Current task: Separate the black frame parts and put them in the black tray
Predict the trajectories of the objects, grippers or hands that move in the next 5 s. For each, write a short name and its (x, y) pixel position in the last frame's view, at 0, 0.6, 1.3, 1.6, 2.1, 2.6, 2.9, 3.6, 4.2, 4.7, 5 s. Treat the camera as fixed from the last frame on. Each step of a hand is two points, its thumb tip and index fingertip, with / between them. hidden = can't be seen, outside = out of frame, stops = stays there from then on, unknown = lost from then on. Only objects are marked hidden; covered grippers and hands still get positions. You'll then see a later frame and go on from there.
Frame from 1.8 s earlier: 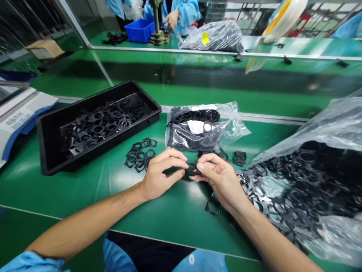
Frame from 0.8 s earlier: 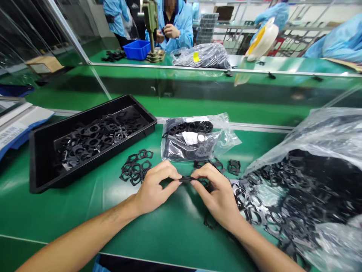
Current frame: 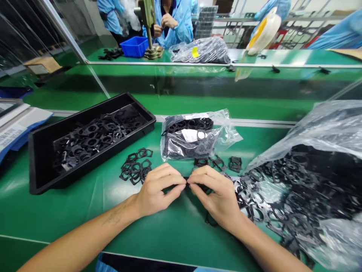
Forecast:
black plastic frame assembly: (187, 182) (186, 175) (187, 174) (187, 177) (187, 178) (186, 175) (186, 175) (185, 176) (184, 172) (184, 175) (183, 175)
left hand: (185, 184)/(187, 184) (180, 174)/(183, 173) (183, 173)/(182, 172) (185, 175)/(182, 174) (186, 179)/(186, 175) (181, 174)/(181, 171) (184, 176)/(181, 171) (185, 177)/(179, 172) (183, 172)/(177, 169) stops
right hand: (192, 179)/(188, 184) (192, 177)/(191, 179) (188, 176)/(191, 177) (188, 176)/(191, 176) (187, 176)/(192, 175) (187, 175)/(192, 172) (186, 174)/(192, 172) (187, 173)/(190, 171) (185, 174)/(187, 178) (186, 175)/(186, 179) (184, 178)/(185, 182)

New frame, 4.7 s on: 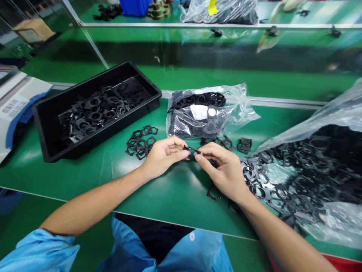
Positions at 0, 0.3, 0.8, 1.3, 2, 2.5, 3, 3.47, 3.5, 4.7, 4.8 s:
left hand: (193, 152)/(186, 150) (192, 152)/(185, 149) (192, 152)/(191, 150) (193, 155)/(189, 153) (193, 155)/(187, 153) (192, 159)/(187, 157) (192, 159)/(189, 154) (193, 164)/(191, 157) (193, 165)/(191, 158) (192, 153)/(186, 150) (192, 154)/(186, 150)
right hand: (195, 153)/(195, 157) (194, 155)/(194, 159) (194, 153)/(196, 160) (193, 152)/(197, 162) (194, 153)/(191, 149) (192, 156)/(194, 156) (195, 154)/(197, 153) (194, 154)/(197, 153) (194, 154)/(196, 153) (193, 160)/(189, 154) (191, 163)/(188, 153)

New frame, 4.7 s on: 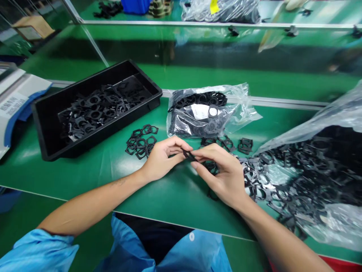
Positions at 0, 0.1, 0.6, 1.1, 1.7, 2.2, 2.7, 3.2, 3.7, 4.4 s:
black plastic frame assembly: (189, 155) (188, 156) (193, 153) (193, 151) (124, 85) hidden hidden hidden hidden hidden
black plastic ring frame: (153, 130) (153, 130) (153, 130) (153, 130) (153, 130) (155, 130) (163, 136) (193, 152) (183, 152) (187, 153)
black plastic frame plate: (209, 141) (209, 141) (209, 141) (209, 141) (205, 149) (203, 154) (204, 151) (201, 159) (195, 159) (195, 158)
left hand: (193, 154)/(187, 150) (193, 154)/(187, 150) (191, 155)/(186, 148) (187, 151)/(188, 150) (116, 86)/(122, 85) (153, 131)/(156, 128) (165, 137)/(162, 138) (195, 156)/(187, 155) (186, 147)/(175, 148) (187, 150)/(196, 144)
right hand: (194, 161)/(190, 154) (192, 163)/(189, 154) (201, 155)/(198, 156) (199, 153)/(198, 154) (209, 144)/(203, 144) (201, 155)/(199, 156) (206, 150)/(202, 157) (198, 152)/(201, 149) (193, 157)/(203, 159) (197, 148)/(193, 160)

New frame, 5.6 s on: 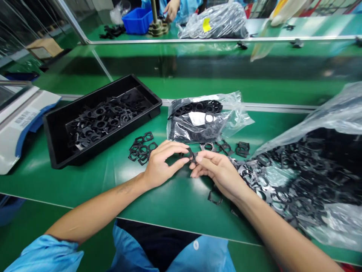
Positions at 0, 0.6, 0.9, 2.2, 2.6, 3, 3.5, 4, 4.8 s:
left hand: (189, 158)/(189, 153) (189, 160)/(191, 153) (189, 161)/(192, 153) (187, 155)/(182, 156) (188, 155)/(183, 154) (188, 157)/(185, 157) stops
right hand: (194, 156)/(195, 162) (195, 156)/(197, 162) (194, 156)/(195, 163) (197, 160)/(191, 161) (198, 160)/(193, 159) (195, 158)/(200, 161) (195, 154)/(199, 154) (199, 160)/(197, 161) (193, 158)/(199, 159)

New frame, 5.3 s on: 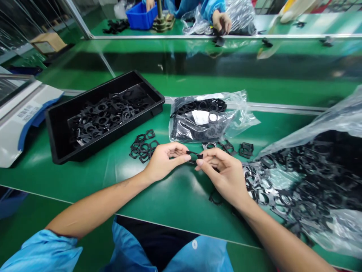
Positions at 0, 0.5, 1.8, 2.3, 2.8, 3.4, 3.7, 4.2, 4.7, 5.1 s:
left hand: (194, 155)/(187, 154) (195, 163)/(191, 160) (194, 158)/(191, 154) (195, 159)/(190, 153) (195, 158)/(189, 149) (192, 152)/(185, 149) (193, 154)/(189, 151) (192, 153)/(188, 151) (193, 158)/(191, 154) (194, 160)/(193, 157)
right hand: (195, 157)/(201, 158) (197, 156)/(202, 157) (194, 157)/(200, 156) (197, 152)/(203, 154) (197, 154)/(198, 155) (193, 159)/(195, 157) (195, 158)/(194, 156) (197, 157)/(196, 153) (197, 157)/(197, 155) (197, 157)/(197, 157)

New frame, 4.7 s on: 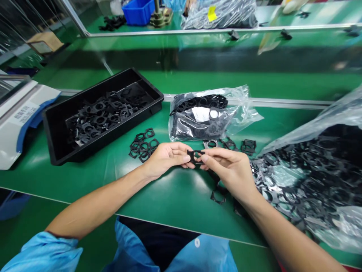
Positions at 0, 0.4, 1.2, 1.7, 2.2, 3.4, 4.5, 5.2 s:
black plastic ring frame: (196, 157) (197, 158) (195, 161) (196, 158) (194, 156) (193, 159) (195, 157) (96, 112)
black plastic frame plate: (196, 157) (197, 158) (195, 161) (196, 158) (194, 156) (193, 159) (195, 157) (96, 112)
left hand: (194, 157)/(192, 153) (195, 159)/(193, 156) (197, 161)/(191, 159) (194, 159)/(193, 155) (194, 153)/(188, 151) (186, 156)/(187, 159) (192, 158)/(193, 160) (104, 112)/(101, 105)
right hand: (198, 157)/(198, 155) (198, 156)/(198, 156) (195, 159)/(197, 159) (197, 154)/(200, 157) (196, 155)/(201, 157) (201, 159)/(199, 159) (202, 158)/(201, 160) (217, 152)/(212, 153)

